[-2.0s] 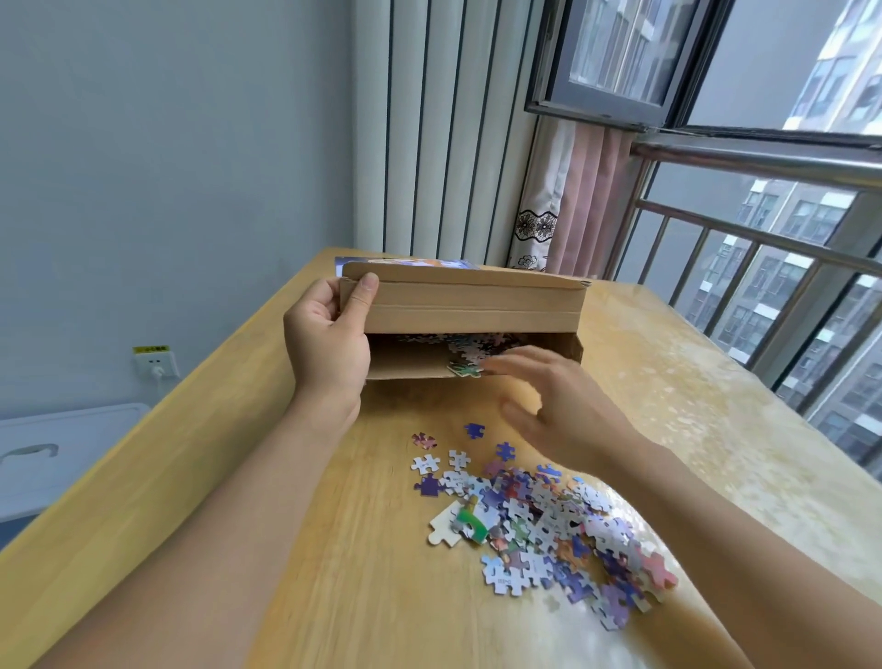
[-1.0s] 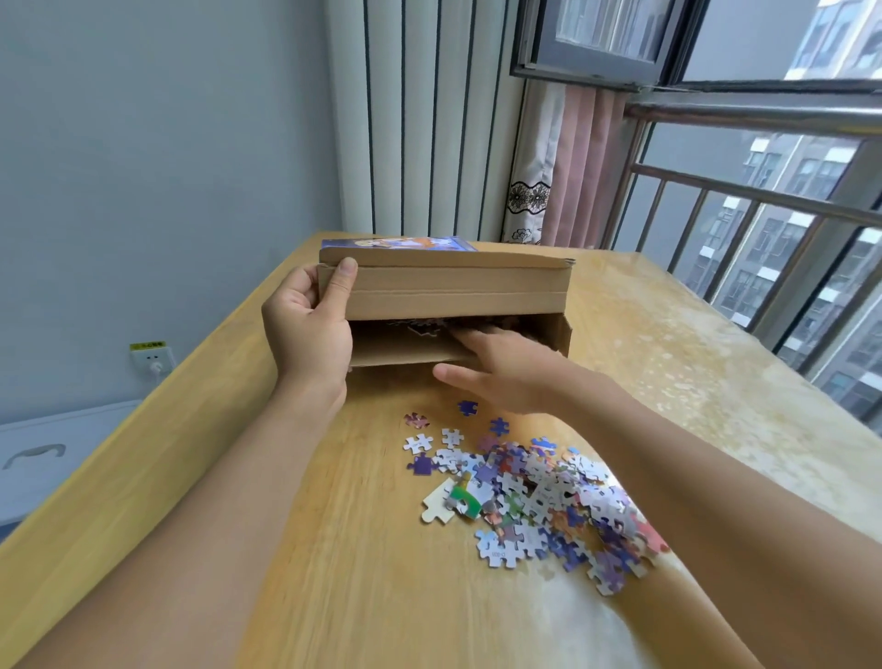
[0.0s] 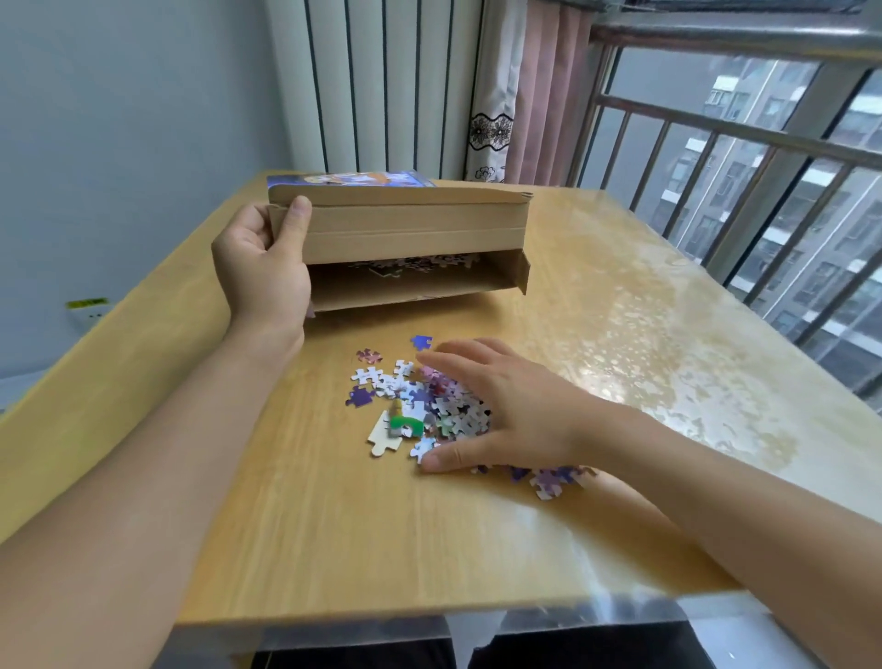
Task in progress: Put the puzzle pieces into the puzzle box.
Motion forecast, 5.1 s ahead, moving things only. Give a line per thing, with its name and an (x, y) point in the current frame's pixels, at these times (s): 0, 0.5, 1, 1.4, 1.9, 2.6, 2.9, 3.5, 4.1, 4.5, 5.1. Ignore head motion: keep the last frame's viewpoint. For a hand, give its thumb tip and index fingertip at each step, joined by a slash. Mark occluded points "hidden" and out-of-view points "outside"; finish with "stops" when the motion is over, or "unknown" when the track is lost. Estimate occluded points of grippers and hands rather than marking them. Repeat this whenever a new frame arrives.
cardboard puzzle box: (402, 241) (398, 240) (397, 237) (398, 229) (394, 223) (391, 221) (391, 222) (392, 226) (389, 232) (394, 237) (400, 240)
pile of loose puzzle pieces: (464, 421) (461, 425) (464, 421) (458, 427) (458, 427) (458, 427) (458, 427) (458, 427) (458, 427) (449, 431) (475, 425)
left hand: (297, 195)/(299, 235) (291, 191)/(291, 224) (293, 191)/(295, 216) (287, 182)/(293, 222) (281, 179)/(293, 210) (277, 178)/(286, 206) (275, 177)/(281, 215) (278, 180)/(288, 207) (277, 181)/(282, 222) (285, 188)/(285, 233) (298, 192)/(296, 230)
right hand: (422, 460)/(416, 349) (448, 443)/(442, 385) (486, 379)/(477, 365) (438, 274)/(444, 274) (440, 237)/(428, 218) (467, 255)/(457, 247) (443, 300)/(427, 283) (355, 311)/(342, 251) (385, 423)/(366, 340) (373, 431)/(356, 390) (512, 493)/(477, 356)

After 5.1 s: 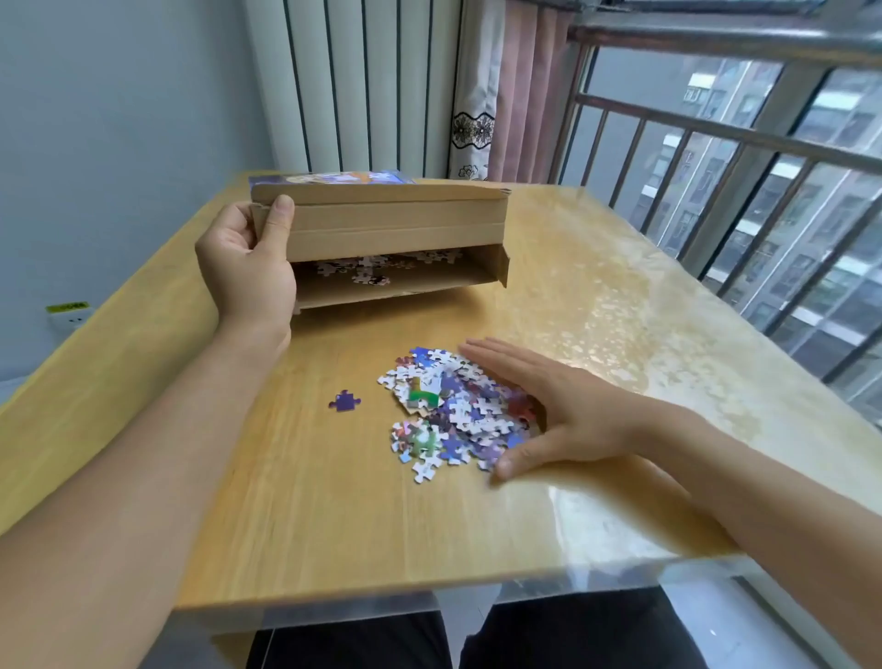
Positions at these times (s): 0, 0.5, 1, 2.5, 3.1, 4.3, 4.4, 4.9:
cardboard puzzle box: (383, 237) (381, 236) (380, 234) (386, 223) (374, 221) (386, 248) stops
left hand: (282, 192)/(281, 229) (279, 190)/(283, 227) (278, 191)/(279, 228) (278, 172)/(272, 232) (259, 171)/(268, 213) (280, 210)/(274, 248) (282, 212)/(272, 249) (276, 204)/(275, 250)
right hand: (495, 476)/(460, 348) (425, 425)/(401, 377) (472, 435)/(415, 382) (450, 219)/(437, 199) (430, 278)/(422, 275) (532, 495)/(530, 353) (539, 515)/(541, 369) (472, 442)/(441, 379)

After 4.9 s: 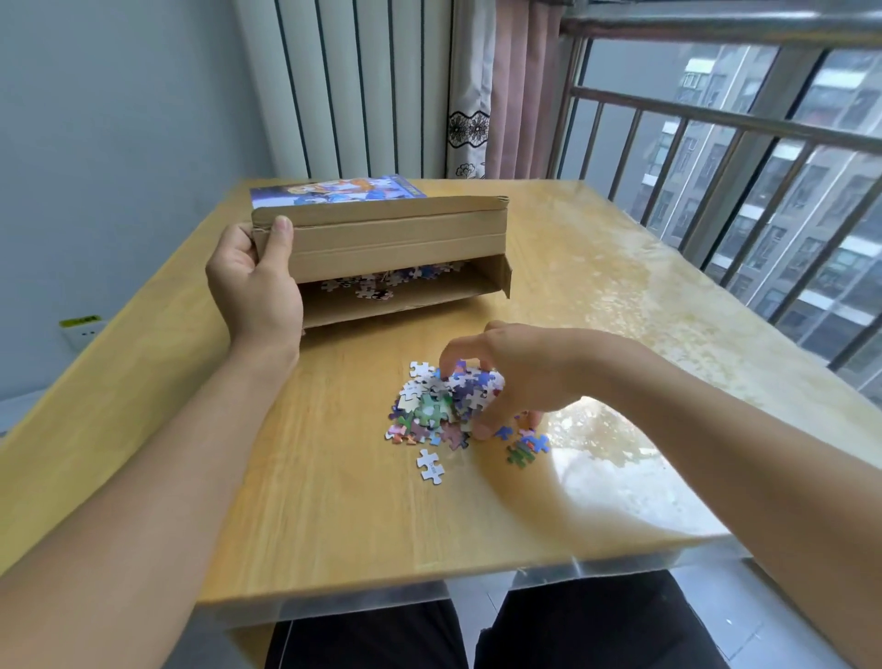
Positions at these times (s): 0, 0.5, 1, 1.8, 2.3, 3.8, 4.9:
cardboard puzzle box: (383, 248) (386, 244) (380, 235) (377, 243) (374, 243) (364, 235) (372, 245)
pile of loose puzzle pieces: (455, 407) (461, 407) (463, 416) (448, 417) (463, 418) (467, 420) (399, 401)
left hand: (276, 213)/(277, 257) (281, 216)/(282, 243) (268, 198)/(274, 245) (262, 196)/(265, 244) (259, 195)/(262, 240) (250, 187)/(256, 243) (256, 203)/(258, 249)
right hand: (476, 437)/(443, 377) (488, 387)/(485, 367) (432, 263)/(437, 257) (410, 465)/(382, 368) (429, 407)/(414, 387) (444, 181)/(407, 218) (377, 423)/(370, 375)

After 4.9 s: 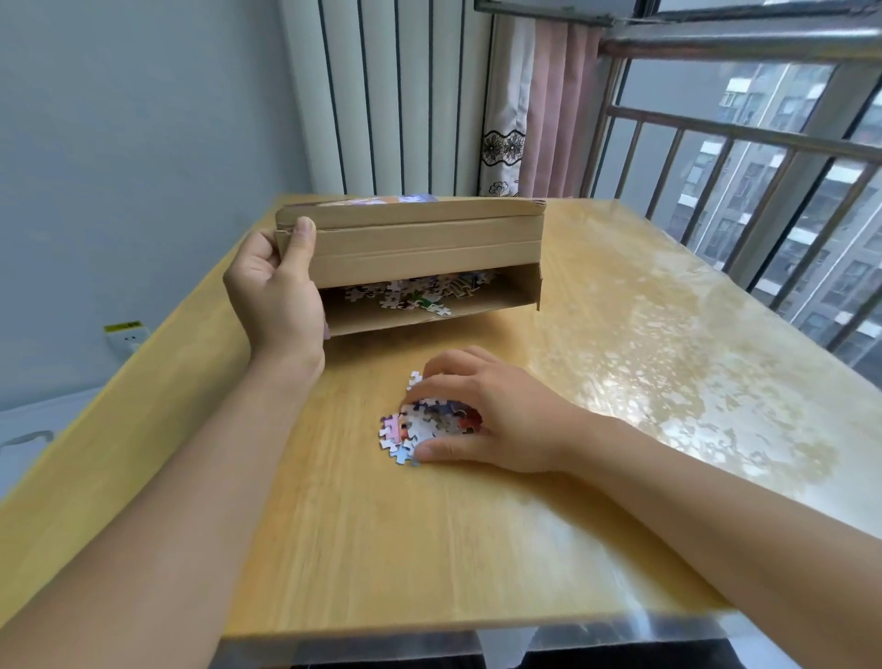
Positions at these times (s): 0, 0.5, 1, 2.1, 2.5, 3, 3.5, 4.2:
cardboard puzzle box: (413, 263) (413, 263) (412, 263) (409, 249) (410, 247) (408, 247) (405, 246) (400, 247)
pile of loose puzzle pieces: (434, 425) (429, 425) (436, 422) (459, 432) stops
left hand: (302, 220)/(301, 266) (306, 216)/(301, 263) (302, 213)/(302, 258) (299, 213)/(306, 257) (294, 208)/(305, 252) (291, 211)/(302, 254) (291, 207)/(301, 251) (288, 202)/(300, 240)
right hand: (414, 449)/(406, 397) (410, 449)/(421, 395) (444, 413)/(446, 401) (473, 287)/(443, 285) (550, 217)/(468, 209) (498, 266)/(485, 243) (460, 292)/(467, 272) (487, 299)/(468, 276)

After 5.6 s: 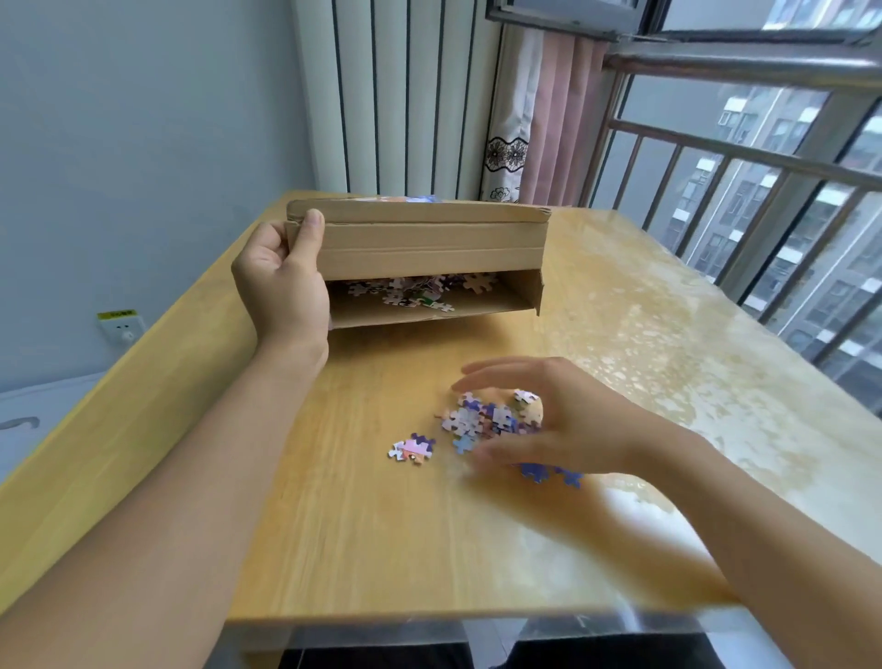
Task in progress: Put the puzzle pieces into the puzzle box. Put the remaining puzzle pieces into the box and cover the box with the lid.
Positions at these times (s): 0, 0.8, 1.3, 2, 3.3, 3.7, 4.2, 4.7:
cardboard puzzle box: (420, 261) (453, 67) (475, 221) (450, 270) stops
pile of loose puzzle pieces: (489, 425) (504, 423) (504, 423) (502, 426) (507, 443) (500, 436) (505, 438) (452, 440)
small handful of puzzle pieces: (412, 448) (412, 448) (412, 448) (417, 451) (439, 396) (412, 386) (402, 414) (383, 408)
left hand: (312, 209)/(310, 253) outside (346, 148)/(344, 193) (441, 429)/(410, 396) (416, 354)/(457, 362) (417, 372)/(433, 361) (382, 376)/(421, 379) (358, 370)/(402, 366)
right hand: (473, 454)/(453, 380) outside/(646, 6) (614, 247)/(616, 261) (504, 465)/(501, 405) (427, 364)/(438, 341) (525, 457)/(513, 415) (534, 445)/(530, 434) (414, 379)/(408, 356)

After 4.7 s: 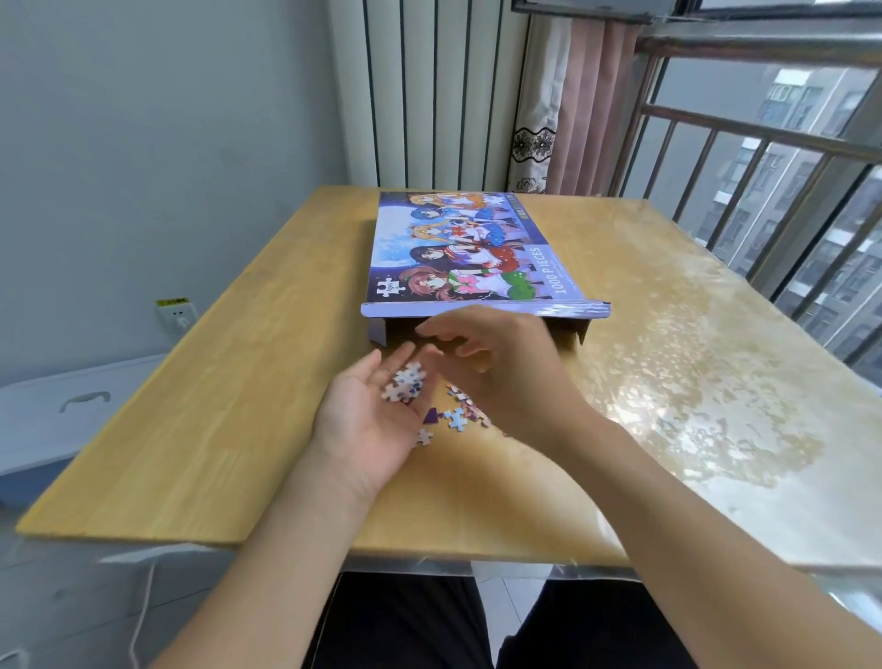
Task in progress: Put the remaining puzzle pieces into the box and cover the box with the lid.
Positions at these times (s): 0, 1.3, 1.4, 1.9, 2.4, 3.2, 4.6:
pile of loose puzzle pieces: (462, 411) (533, 426) (534, 426) (537, 427) (555, 432) (532, 435) (553, 441)
small handful of puzzle pieces: (404, 383) (420, 382) (425, 381) (425, 383) (457, 381) (453, 398) (482, 397)
left hand: (383, 350)/(421, 347) (400, 345)/(434, 347) (405, 343)/(438, 345) (407, 345)/(439, 347) (435, 349)/(472, 345) (436, 367)/(468, 362) (466, 361)/(497, 357)
right hand: (429, 357)/(425, 337) (490, 423)/(477, 395) (489, 422)/(479, 388) (487, 425)/(484, 397) (456, 360)/(458, 340) (523, 443)/(516, 419) (563, 411)/(570, 391)

